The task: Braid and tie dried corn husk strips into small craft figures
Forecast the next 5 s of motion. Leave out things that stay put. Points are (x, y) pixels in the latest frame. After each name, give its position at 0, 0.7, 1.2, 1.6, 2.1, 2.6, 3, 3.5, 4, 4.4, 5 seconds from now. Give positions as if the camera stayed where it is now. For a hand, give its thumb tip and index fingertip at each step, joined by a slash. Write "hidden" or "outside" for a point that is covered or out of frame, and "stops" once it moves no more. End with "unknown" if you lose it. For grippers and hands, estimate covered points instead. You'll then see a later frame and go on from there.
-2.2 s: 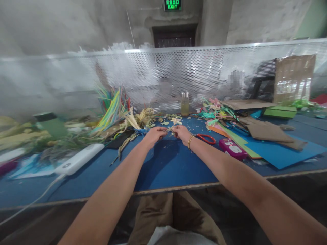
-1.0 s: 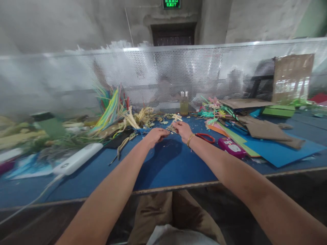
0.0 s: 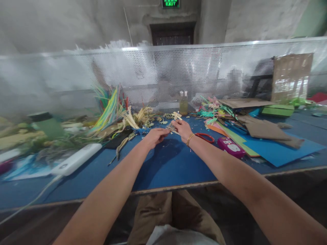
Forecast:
small corn husk figure: (174, 122) (172, 122) (166, 122) (175, 118) (174, 121) (174, 119) (174, 115) (169, 124) (159, 125) (157, 125) (160, 124)
left hand: (171, 132)/(169, 132) (164, 129)/(160, 131) (163, 124)/(159, 127) (169, 129)/(168, 132) (167, 129)/(168, 130) (166, 124)/(165, 129) (155, 127)/(157, 129) (164, 126)/(166, 126) (163, 124)/(160, 124) (158, 123)/(157, 123) (161, 124)/(161, 123)
right hand: (171, 122)/(173, 125) (168, 123)/(172, 126) (164, 124)/(166, 126) (171, 118)/(172, 121) (170, 120)/(173, 123) (169, 120)/(173, 121) (170, 117)/(173, 120) (166, 125)/(168, 127) (161, 132)/(163, 134) (159, 135)/(162, 137) (167, 128)/(168, 132)

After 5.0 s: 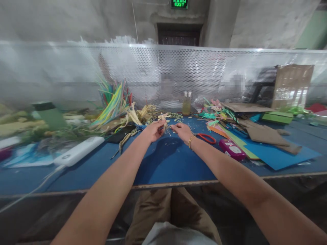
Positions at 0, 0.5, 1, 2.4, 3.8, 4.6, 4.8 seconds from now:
small corn husk figure: (165, 122) (168, 125) (170, 126) stops
left hand: (166, 122)/(165, 121) (170, 125)/(168, 125) (172, 130)/(169, 128) (171, 132)/(167, 130) (171, 134)/(171, 130) stops

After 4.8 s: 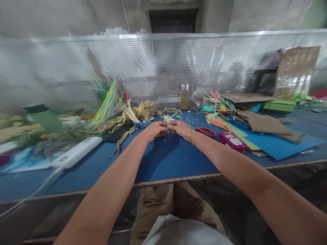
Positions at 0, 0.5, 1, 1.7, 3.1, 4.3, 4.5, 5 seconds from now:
small corn husk figure: (168, 123) (167, 124) (172, 120) (172, 119) (167, 120) (160, 117) stops
left hand: (169, 131)/(169, 128) (168, 132)/(169, 128) (169, 131)/(167, 127) (169, 130)/(167, 127) (169, 123)/(166, 124) (161, 118)/(159, 118) stops
right hand: (168, 127)/(169, 130) (167, 128)/(169, 130) (169, 123)/(172, 125) (171, 120)/(172, 123) (166, 125)/(168, 125) (165, 131)/(168, 125) (165, 131)/(168, 125) (166, 131)/(166, 129)

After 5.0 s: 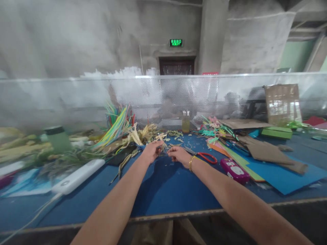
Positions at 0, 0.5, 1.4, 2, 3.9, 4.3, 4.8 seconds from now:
small corn husk figure: (162, 142) (163, 142) (163, 142) (158, 143) (158, 143) (161, 141) (171, 145)
right hand: (168, 156)/(168, 154) (167, 154)/(168, 155) (169, 156)/(170, 159) (156, 162)/(159, 164) (160, 162)/(161, 162) (168, 148)/(171, 154) (169, 146)/(171, 148)

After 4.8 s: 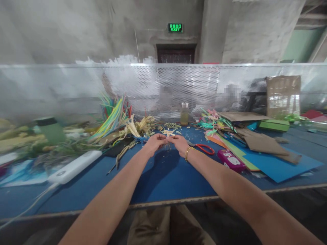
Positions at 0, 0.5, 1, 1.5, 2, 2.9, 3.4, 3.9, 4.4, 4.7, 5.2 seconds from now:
small corn husk figure: (168, 137) (173, 134) (167, 139) (166, 136) (166, 132) (157, 131) (164, 130) (167, 125) (163, 128) (166, 129) (167, 130)
left hand: (170, 142)/(166, 139) (172, 152)/(170, 147) (167, 136)/(164, 136) (168, 136)/(167, 136) (165, 134)/(164, 135) (165, 133)/(163, 137) (166, 134)/(165, 137) (167, 133)/(167, 131) (165, 132)/(164, 131) (168, 135)/(166, 134) (168, 135)/(165, 136)

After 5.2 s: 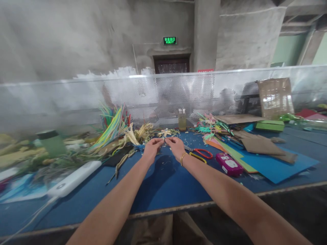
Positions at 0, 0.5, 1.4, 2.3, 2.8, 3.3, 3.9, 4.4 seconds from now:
small corn husk figure: (165, 137) (166, 140) (163, 144) (163, 141) (165, 142) (166, 141) (159, 141) (157, 140)
right hand: (166, 141)/(166, 140) (168, 141)/(167, 146) (162, 146)/(163, 149) (165, 143)/(166, 147) (166, 144)/(167, 147) (169, 145)/(169, 147) (161, 153)/(164, 155) (164, 145)/(166, 148)

